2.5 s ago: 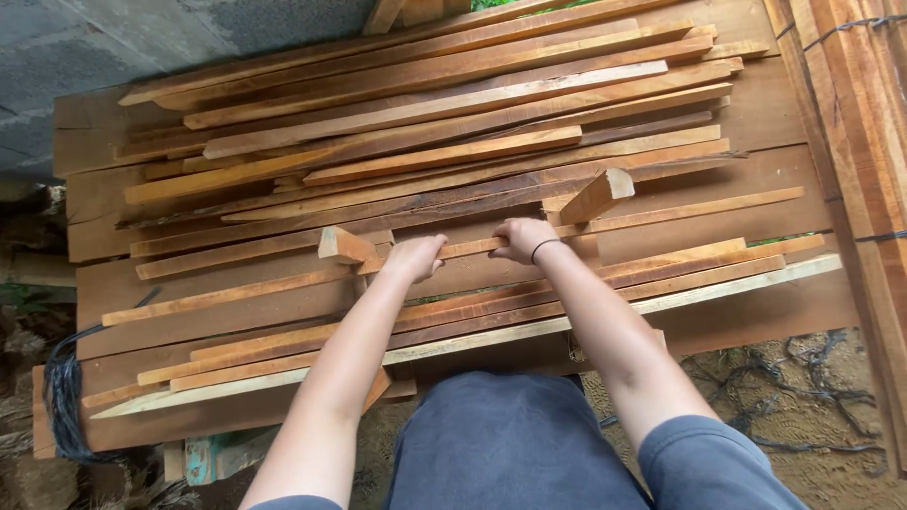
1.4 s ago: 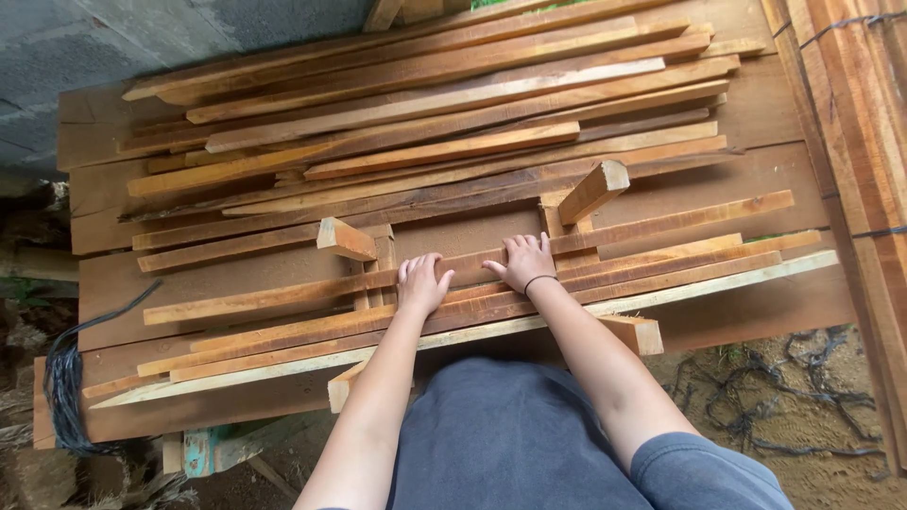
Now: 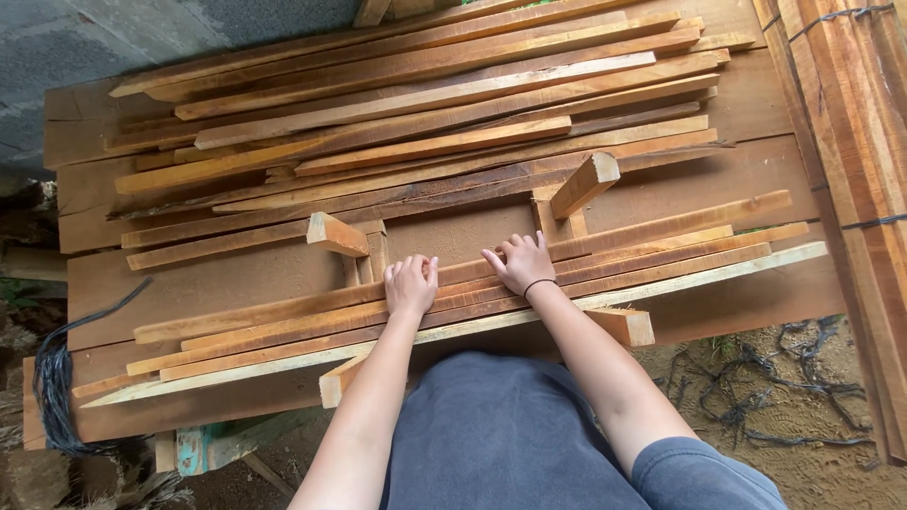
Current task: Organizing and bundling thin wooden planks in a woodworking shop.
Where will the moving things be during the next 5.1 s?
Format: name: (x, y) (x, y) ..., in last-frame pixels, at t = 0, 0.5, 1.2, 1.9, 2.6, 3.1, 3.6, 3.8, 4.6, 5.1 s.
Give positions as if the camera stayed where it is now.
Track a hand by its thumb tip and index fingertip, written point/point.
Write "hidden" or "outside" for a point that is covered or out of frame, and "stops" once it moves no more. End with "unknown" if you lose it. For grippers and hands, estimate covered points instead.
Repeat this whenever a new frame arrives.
left hand: (434, 261)/(427, 267) (433, 263)/(427, 275) (430, 262)/(425, 272) (431, 280)/(425, 279) (430, 280)/(426, 278) (438, 289)/(427, 280) (441, 286)/(427, 278) (439, 285)/(425, 279) stops
right hand: (485, 254)/(499, 253) (485, 252)/(499, 256) (486, 254)/(501, 258) (488, 271)/(500, 265) (486, 277)/(497, 260) (484, 286)/(497, 267) (486, 284)/(498, 266) (488, 280)/(498, 262) stops

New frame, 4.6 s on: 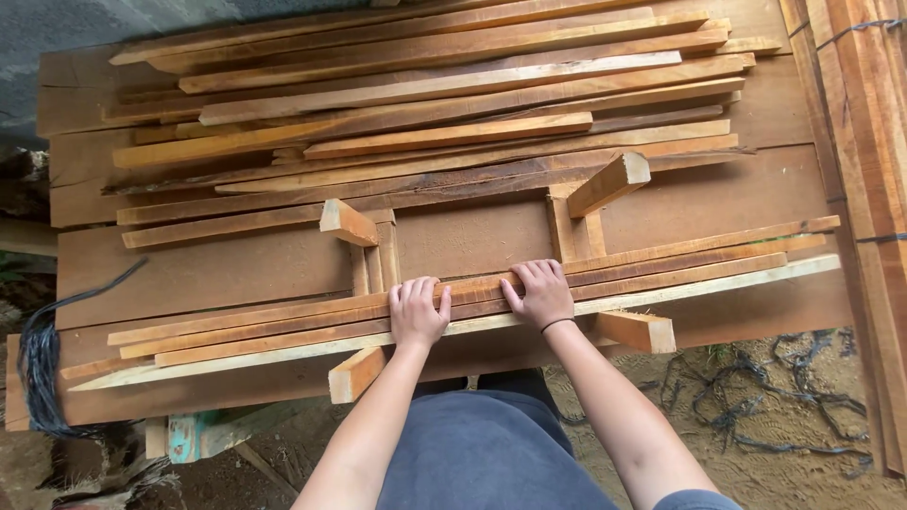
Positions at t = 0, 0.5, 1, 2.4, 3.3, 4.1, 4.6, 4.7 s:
long orange plank with a dark knot: (475, 283) (478, 280) (488, 276) (484, 280) (467, 233) (477, 226) stops
long orange plank with a dark middle: (475, 296) (475, 296) (475, 296) (475, 296) (467, 245) (477, 239) stops
medium-length orange-brown plank: (473, 310) (473, 310) (473, 310) (473, 310) (461, 257) (471, 252) stops
pale pointed plank: (468, 326) (468, 326) (468, 326) (478, 325) (460, 270) (470, 269) (473, 296) (471, 294)
left hand: (447, 291)/(437, 283) (445, 286)/(435, 278) (446, 285)/(437, 277) (418, 306)/(424, 311) (399, 240)/(401, 267) (424, 313)/(407, 280) (434, 328)/(415, 295) (430, 320)/(413, 290)
right hand: (505, 281)/(511, 269) (504, 276)/(510, 265) (507, 275)/(512, 264) (531, 309)/(525, 306) (543, 230)/(530, 255) (522, 299)/(536, 266) (525, 315)/(532, 282) (527, 309)/(531, 278)

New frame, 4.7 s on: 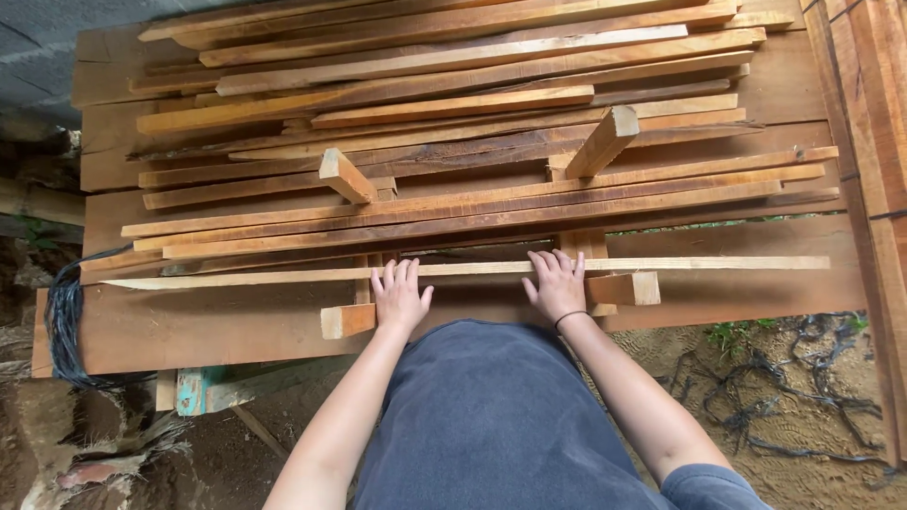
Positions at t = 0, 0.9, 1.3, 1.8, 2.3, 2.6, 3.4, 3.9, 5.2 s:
pale pointed plank: (471, 268) (462, 285) (464, 289) (462, 292) (473, 289) stops
long dark reddish-brown plank: hidden hidden hidden hidden hidden (494, 243) (491, 247) (490, 273) (494, 268)
left hand: (430, 291)/(414, 261) (443, 291)/(424, 285) (436, 307)/(430, 291) (445, 281)/(430, 301) (439, 306)/(432, 290) (446, 290)/(437, 288) (441, 269)/(421, 243) (435, 265)/(424, 279) (444, 261)/(429, 279)
right hand: (525, 282)/(530, 251) (500, 291)/(521, 275) (517, 297)/(519, 279) (498, 281)/(522, 293) (520, 298)/(526, 278) (514, 294)/(521, 272) (511, 258)/(526, 236) (510, 270)/(525, 266) (498, 262)/(524, 271)

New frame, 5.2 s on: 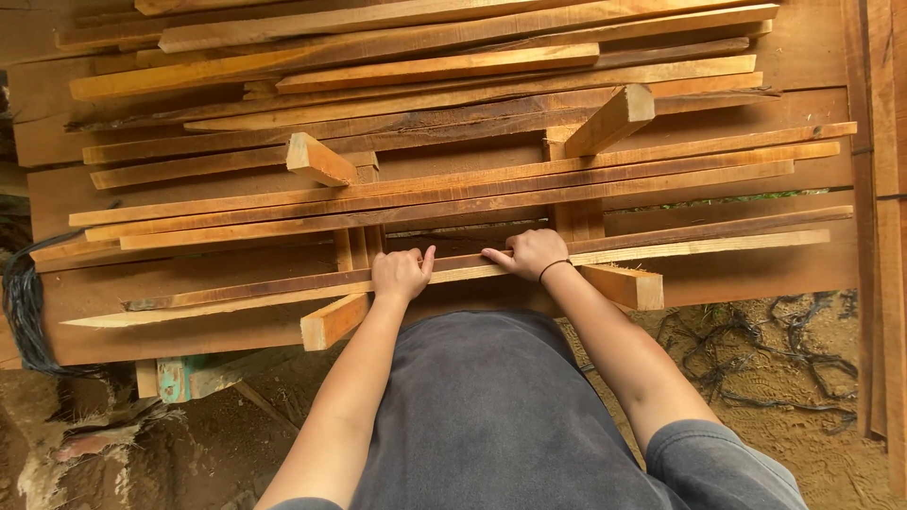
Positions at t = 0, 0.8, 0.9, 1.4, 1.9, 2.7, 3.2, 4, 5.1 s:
medium-length orange-brown plank: (459, 207) (464, 240) (462, 240) (466, 242) (465, 245) stops
short orange plank: hidden (449, 218) (449, 218) (449, 218) (449, 218) (449, 218) (449, 215) (452, 238) (454, 234)
left hand: (430, 251)/(414, 268) (440, 255)/(419, 228) (439, 253)/(420, 234) (434, 254)/(415, 236) (433, 245)/(416, 244) (421, 248)/(410, 246) (419, 240)/(410, 221) (412, 249)/(408, 232) (432, 236)/(409, 230)
right hand: (487, 254)/(514, 259) (494, 245)/(504, 225) (493, 245)/(502, 226) (495, 245)/(503, 221) (497, 245)/(508, 231) (497, 242)/(506, 228) (495, 233)/(502, 210) (483, 236)/(503, 214) (492, 227)/(506, 212)

